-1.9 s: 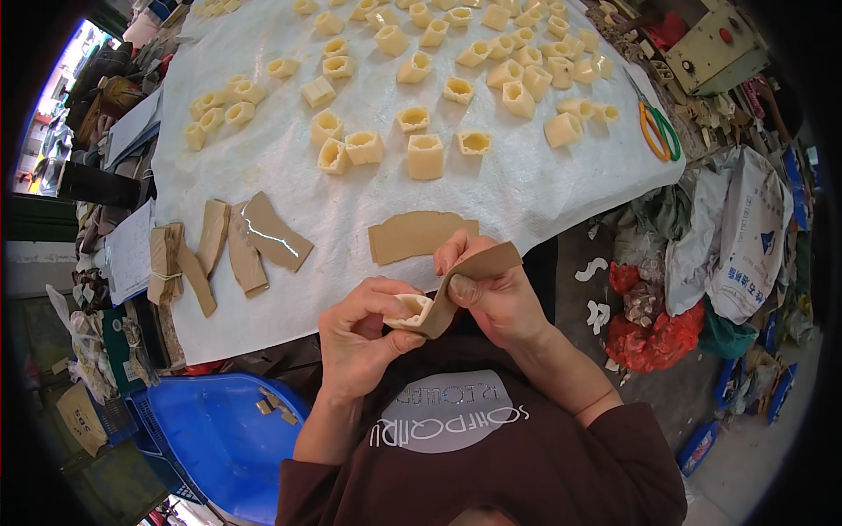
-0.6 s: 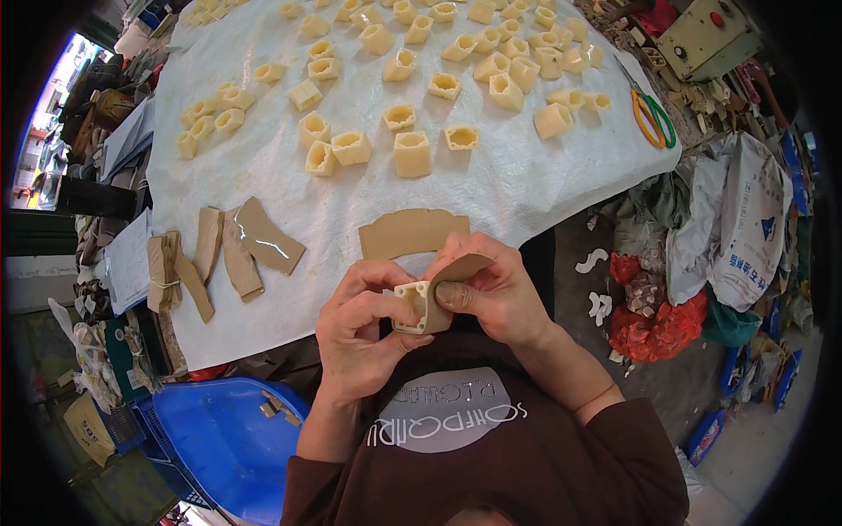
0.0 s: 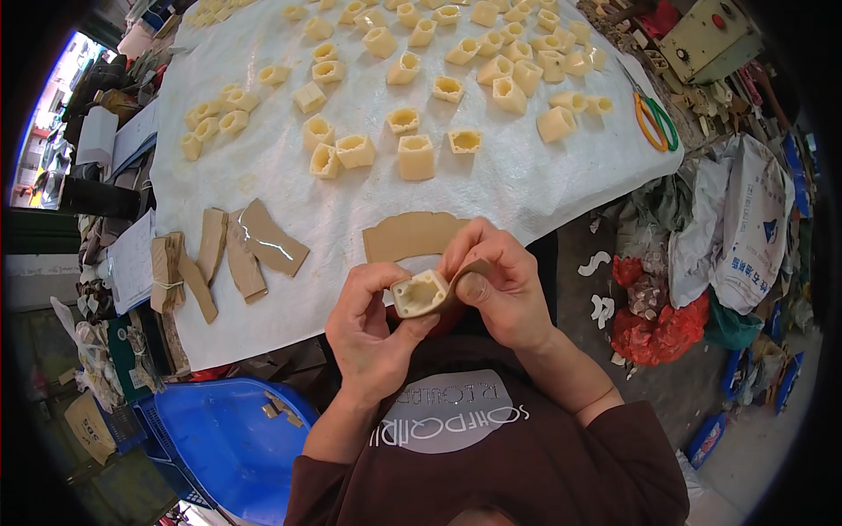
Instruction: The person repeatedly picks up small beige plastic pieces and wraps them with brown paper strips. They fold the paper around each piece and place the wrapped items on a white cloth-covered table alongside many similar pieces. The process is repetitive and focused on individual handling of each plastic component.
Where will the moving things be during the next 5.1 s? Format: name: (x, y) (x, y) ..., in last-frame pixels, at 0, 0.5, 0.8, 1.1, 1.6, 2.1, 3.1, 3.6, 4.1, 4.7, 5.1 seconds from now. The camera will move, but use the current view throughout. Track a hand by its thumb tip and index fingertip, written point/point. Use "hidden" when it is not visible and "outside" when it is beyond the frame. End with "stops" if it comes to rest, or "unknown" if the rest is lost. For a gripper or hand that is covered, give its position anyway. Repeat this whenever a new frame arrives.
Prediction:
hollow beige plastic block: (420, 295) (423, 309) (421, 277) (429, 282) (423, 294) (431, 292) (431, 286) (430, 288) (433, 287) (438, 294) (432, 289)
brown paper strip: (457, 283) (457, 291) (448, 278) (444, 274) (428, 294) stops
left hand: (437, 313)/(406, 279) (442, 334)/(417, 287) (452, 295)/(410, 245) (450, 306)/(420, 252) (446, 317)/(416, 258) (449, 309)/(425, 265) (446, 304)/(425, 255) (440, 302)/(424, 261) (450, 307)/(427, 262) (465, 310)/(427, 272) (459, 294)/(421, 276)
right hand: (455, 288)/(462, 274) (452, 301)/(464, 289) (451, 283)/(468, 267) (459, 291)/(464, 274) (437, 315)/(456, 297) (455, 296)/(470, 290) (448, 297)/(464, 287) (446, 300)/(457, 291) (450, 287)/(458, 286) (460, 273)/(439, 242) (468, 273)/(443, 251)

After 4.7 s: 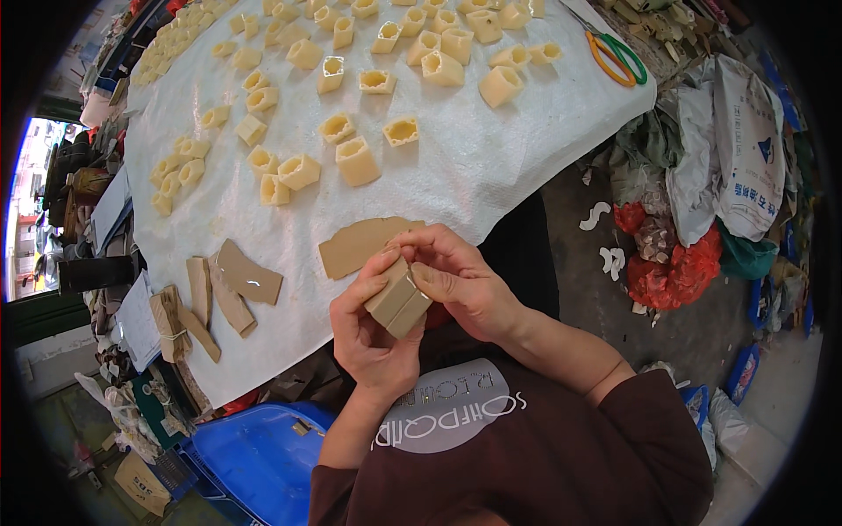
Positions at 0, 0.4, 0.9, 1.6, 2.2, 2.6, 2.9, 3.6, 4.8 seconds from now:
hollow beige plastic block: (399, 299) (393, 294) (406, 289) (374, 279) (395, 296) (378, 288) (400, 296) (400, 290) (396, 304)
brown paper strip: (399, 300) (394, 297) (406, 291) (373, 281) (393, 298) (365, 287) (399, 310) (399, 278) (392, 292)
left hand: (432, 308)/(381, 280) (426, 291)/(375, 286) (432, 285)/(389, 282) (408, 289)/(356, 262) (419, 323)/(377, 267) (365, 317)/(366, 248) (382, 329)/(373, 231) (402, 313)/(399, 254) (368, 292)/(393, 258)
right hand: (416, 273)/(391, 245) (424, 271)/(398, 253) (422, 275)/(399, 258) (418, 306)/(400, 239) (424, 300)/(398, 261) (422, 280)/(389, 246) (404, 316)/(378, 284) (408, 294)/(387, 281) (415, 297)/(381, 278)

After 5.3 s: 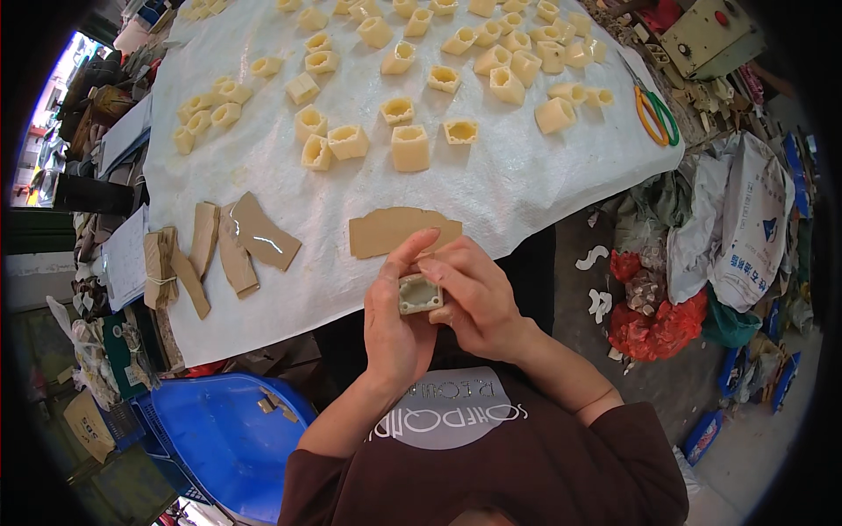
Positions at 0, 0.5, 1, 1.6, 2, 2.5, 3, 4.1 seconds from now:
hollow beige plastic block: (421, 293) (420, 290) (417, 288) (408, 258) (420, 253) (423, 267) (417, 270) (450, 313)
brown paper strip: (428, 309) (422, 302) (432, 291) (408, 261) (428, 239) (423, 253) (417, 257) (438, 298)
left hand: (383, 265)/(426, 231) (377, 260)/(429, 234) (382, 262)/(426, 236) (411, 273)/(389, 217) (420, 274)/(413, 225) (384, 266)/(420, 239) (397, 268)/(415, 248) (427, 303)/(447, 284)
right hand: (428, 307)/(422, 268) (432, 308)/(413, 276) (428, 310)/(423, 270) (433, 287)/(419, 241) (442, 278)/(439, 241) (441, 275)/(434, 249) (433, 277)/(428, 252) (435, 273)/(433, 297)

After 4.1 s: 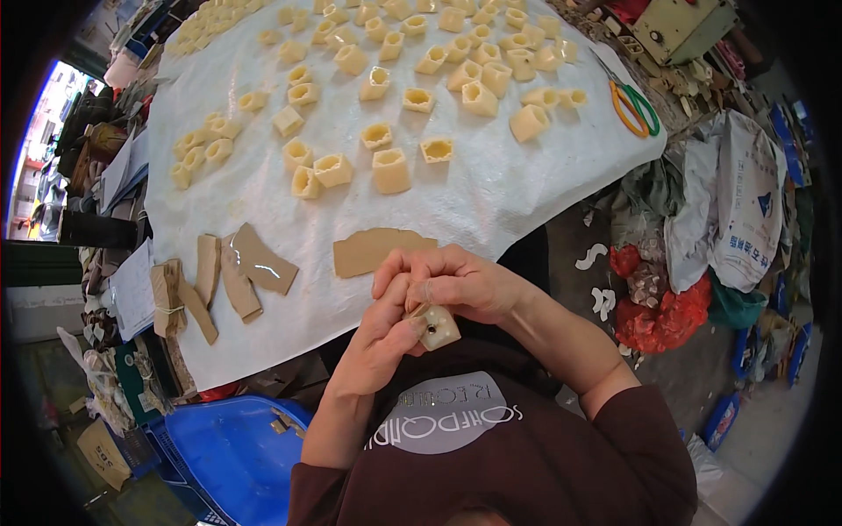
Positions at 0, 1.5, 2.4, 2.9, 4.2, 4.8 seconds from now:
hollow beige plastic block: (435, 326) (426, 296) (261, 373) hidden hidden hidden
brown paper strip: (424, 313) (427, 279) (262, 378) hidden hidden hidden
brown paper strip: (378, 249) (378, 249) (378, 249) (369, 258) (407, 226) (523, 192)
left hand: (413, 318)/(433, 298) (392, 279)/(428, 268) (254, 379)/(250, 361) (274, 418)/(263, 416) (375, 297)/(377, 275) (317, 199)/(307, 179)
right hand: (416, 290)/(417, 312) (436, 278)/(394, 275) (405, 276)/(403, 259) (392, 273)/(391, 259) (417, 241)/(416, 234) (522, 193)/(534, 174)

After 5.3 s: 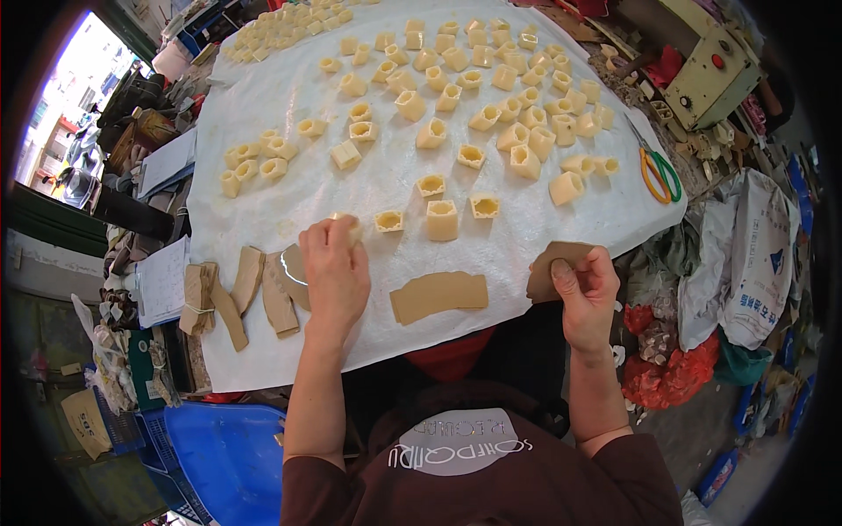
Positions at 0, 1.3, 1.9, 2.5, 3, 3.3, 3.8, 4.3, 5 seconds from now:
brown paper strip: (555, 268) (470, 345) (464, 359) (465, 351) (471, 348) (467, 347) (451, 333) (498, 331) (491, 339)
hollow beige plastic block: (345, 233) (410, 333) (429, 359) (431, 358) (442, 357) (439, 350) (426, 334) (441, 357) (448, 353)
hollow beige plastic block: (342, 220) (371, 281) stops
left hand: (351, 248)/(353, 218) (419, 354)/(410, 308) (439, 376)/(438, 338) (441, 374)/(439, 338) (453, 375)/(452, 336) (450, 368)/(446, 327) (435, 355)/(423, 326) (442, 376)/(438, 359) (468, 369)/(450, 352)
right hand: (554, 267)/(559, 256) (467, 359)/(469, 342) (460, 363)/(468, 354) (459, 351)/(466, 338) (468, 352)/(470, 340) (463, 365)/(457, 330) (453, 400)/(477, 387) (479, 350)/(476, 339) (472, 353)/(473, 339)

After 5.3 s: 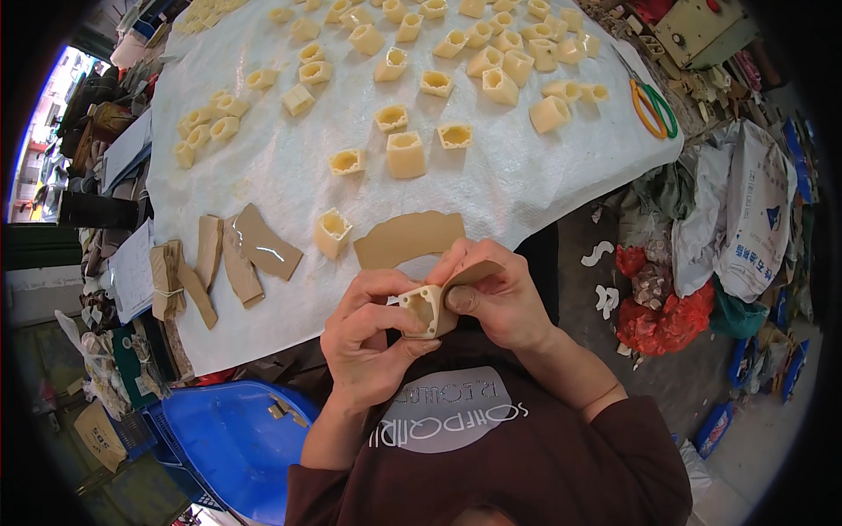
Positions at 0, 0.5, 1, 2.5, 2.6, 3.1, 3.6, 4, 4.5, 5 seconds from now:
brown paper strip: (460, 283) (459, 279) (455, 297) (424, 297) (427, 296) (422, 296) (423, 297) (426, 300) (432, 300) (438, 299)
hollow beige plastic block: (421, 312) (419, 293) (423, 314) (421, 295) (424, 294) (420, 294) (421, 295) (426, 298) (432, 299) (438, 296)
left hand: (442, 342)/(420, 325) (451, 307)/(400, 260) (445, 338)/(421, 294) (444, 307)/(416, 276) (445, 311)/(414, 279) (448, 314)/(410, 276) (443, 311)/(416, 273) (453, 319)/(414, 280) (462, 324)/(416, 283) (463, 304)/(419, 290)
right hand: (448, 300)/(454, 285) (447, 284)/(460, 270) (451, 297)/(460, 285) (433, 313)/(453, 295) (439, 310)/(456, 295) (443, 310)/(454, 299) (434, 302)/(450, 296) (446, 303)/(455, 298) (455, 286)/(436, 261) (458, 270)/(426, 245)

